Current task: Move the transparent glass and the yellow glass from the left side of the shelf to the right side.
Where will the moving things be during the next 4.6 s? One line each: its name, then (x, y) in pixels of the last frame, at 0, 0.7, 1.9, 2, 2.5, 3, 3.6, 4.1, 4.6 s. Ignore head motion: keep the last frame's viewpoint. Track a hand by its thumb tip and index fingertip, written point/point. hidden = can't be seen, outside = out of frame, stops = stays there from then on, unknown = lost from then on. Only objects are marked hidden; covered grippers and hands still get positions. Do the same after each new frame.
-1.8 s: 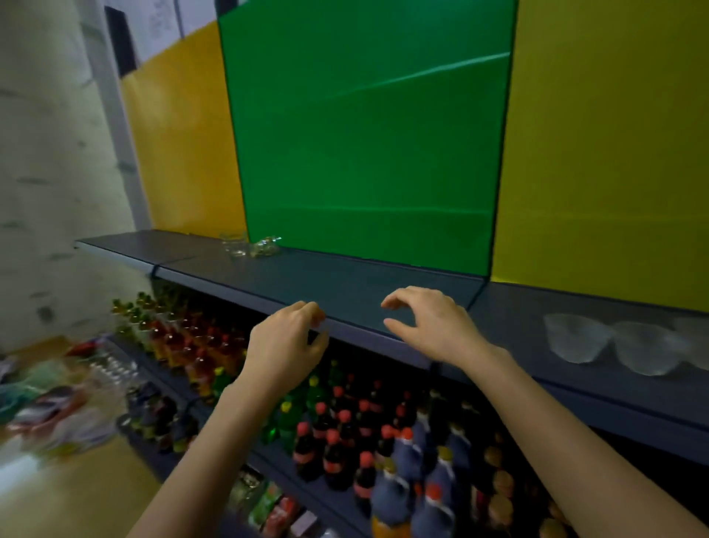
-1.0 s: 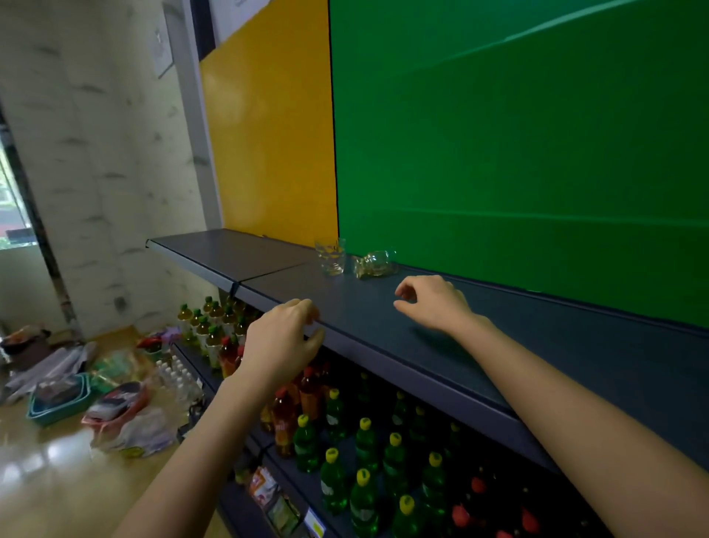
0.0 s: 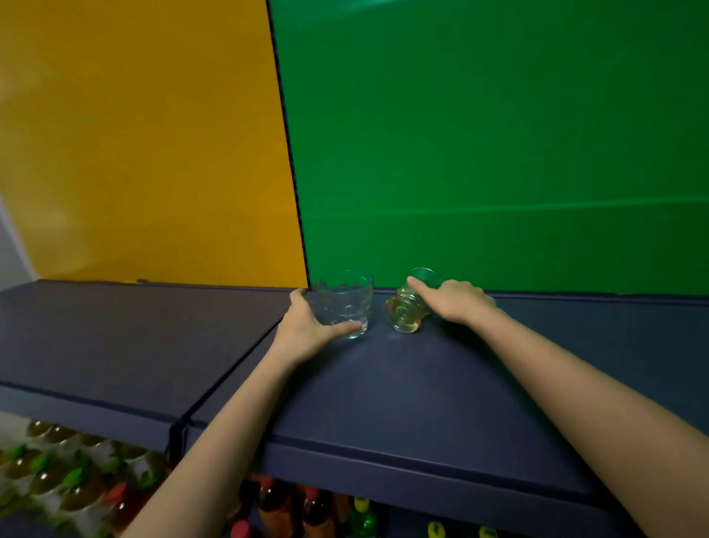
clear dimpled glass: (347, 303) (345, 302) outside outside hidden hidden hidden hidden hidden
left hand: (363, 322)/(310, 290) (366, 312)/(341, 290) outside unknown
right hand: (408, 277)/(443, 294) (381, 284)/(425, 283) unknown

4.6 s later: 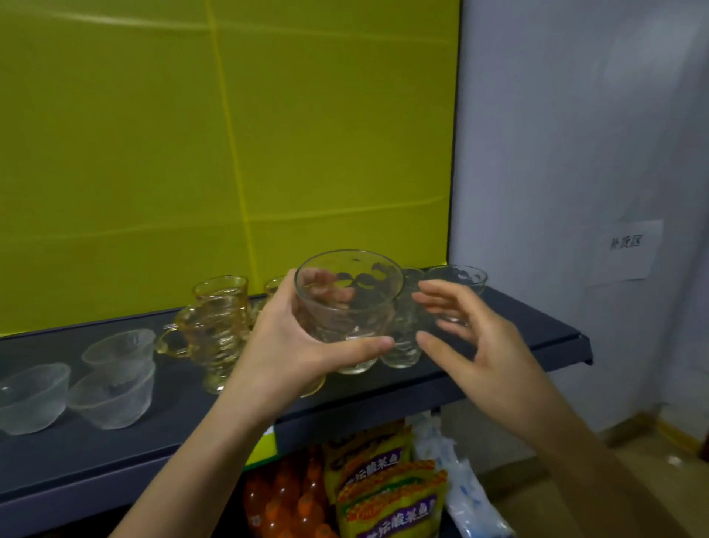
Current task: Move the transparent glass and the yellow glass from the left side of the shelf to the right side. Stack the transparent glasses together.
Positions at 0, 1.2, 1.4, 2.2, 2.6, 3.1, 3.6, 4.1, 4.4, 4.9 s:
clear dimpled glass: (350, 310) (486, 304) (481, 303) (485, 306) (485, 306) (485, 306) (484, 304) (486, 224) (456, 228) (449, 265)
clear dimpled glass: (403, 329) (403, 329) (403, 329) (403, 329) (403, 329) (403, 329) (420, 320) (431, 236) (422, 243) (408, 278)
left hand: (393, 362)/(351, 284) (537, 309)/(483, 284) (530, 305)/(465, 276) (410, 275)/(391, 254) (415, 283)/(397, 262) (445, 258)/(405, 253) (479, 305)/(422, 273) (479, 220)/(426, 193) (471, 230)/(410, 206) (443, 259)/(396, 240)
right hand: (414, 328)/(412, 280) (529, 280)/(531, 265) (524, 276)/(520, 263) (481, 271)/(469, 250) (478, 274)/(461, 250) (487, 257)/(472, 241) (522, 298)/(480, 264) (511, 217)/(486, 190) (467, 219)/(460, 197) (453, 258)/(448, 236)

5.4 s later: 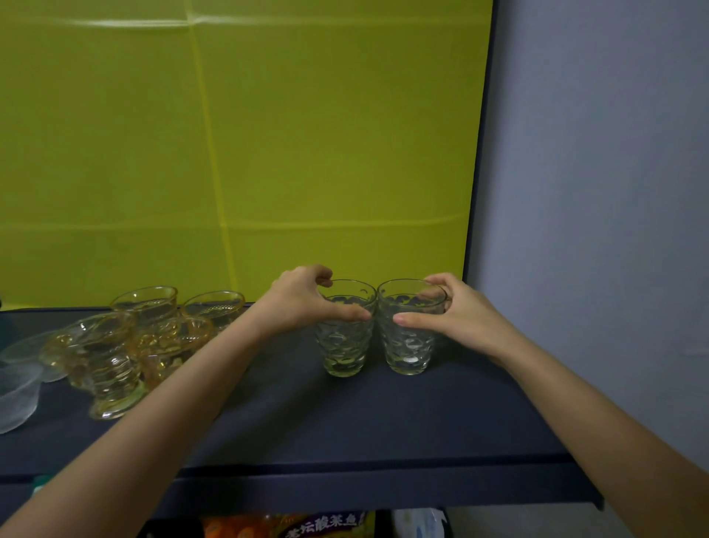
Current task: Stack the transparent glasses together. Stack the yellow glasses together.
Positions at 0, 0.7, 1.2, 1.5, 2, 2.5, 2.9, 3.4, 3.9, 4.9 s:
clear dimpled glass: (411, 318) (425, 319) stops
yellow footed glass mug: (177, 361) (177, 361) (177, 361) (177, 361) (177, 361) (177, 361) (165, 374) (204, 356) (175, 356) (36, 356)
yellow footed glass mug: (104, 364) (104, 364) (104, 364) (104, 364) (104, 364) (104, 364) (84, 366) (95, 360) (73, 360) outside
yellow footed glass mug: (217, 327) (217, 327) (217, 327) (214, 328) (227, 313) stops
small ribbed clear bowl: (35, 355) (35, 355) (35, 355) (35, 355) (35, 355) (35, 355) (35, 355) (35, 355) (35, 355) (16, 355)
left hand: (374, 316)/(335, 272) (180, 241)/(176, 238) (133, 297)/(140, 273) (150, 303)/(157, 276) (137, 306)/(163, 279) (135, 302)/(161, 275) (25, 348)/(97, 315) (50, 350)/(123, 313) (47, 327)/(101, 297) outside
right hand: (395, 321)/(417, 278) (296, 281)/(293, 256) (200, 308)/(210, 273) (195, 315)/(210, 278) (211, 300)/(224, 270) (210, 295)/(229, 265) (70, 366)/(154, 302) (158, 349)/(199, 298) (138, 336)/(183, 279) outside/(28, 310)

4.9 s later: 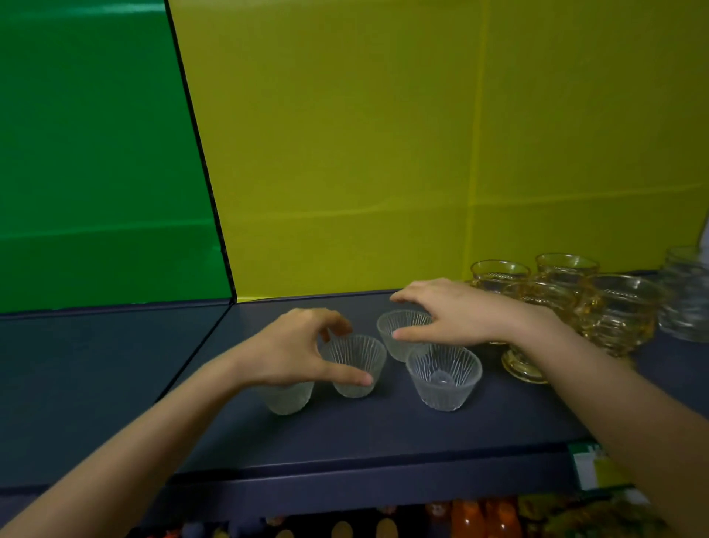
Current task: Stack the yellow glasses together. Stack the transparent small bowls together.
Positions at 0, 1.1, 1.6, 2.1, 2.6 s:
small ribbed clear bowl: (285, 388) (288, 381) (312, 321) (336, 323) (338, 329)
small ribbed clear bowl: (353, 365) (337, 338) stops
small ribbed clear bowl: (444, 377) (441, 374) (412, 314) (393, 318) (393, 325)
left hand: (375, 376)/(363, 327) (326, 394)/(320, 343) (338, 341)/(329, 285) (363, 332)/(344, 287) (360, 345)/(344, 297)
right hand: (387, 332)/(384, 291) (408, 396)/(401, 324) (387, 347)/(386, 283) (368, 335)/(379, 286) (369, 342)/(379, 291)

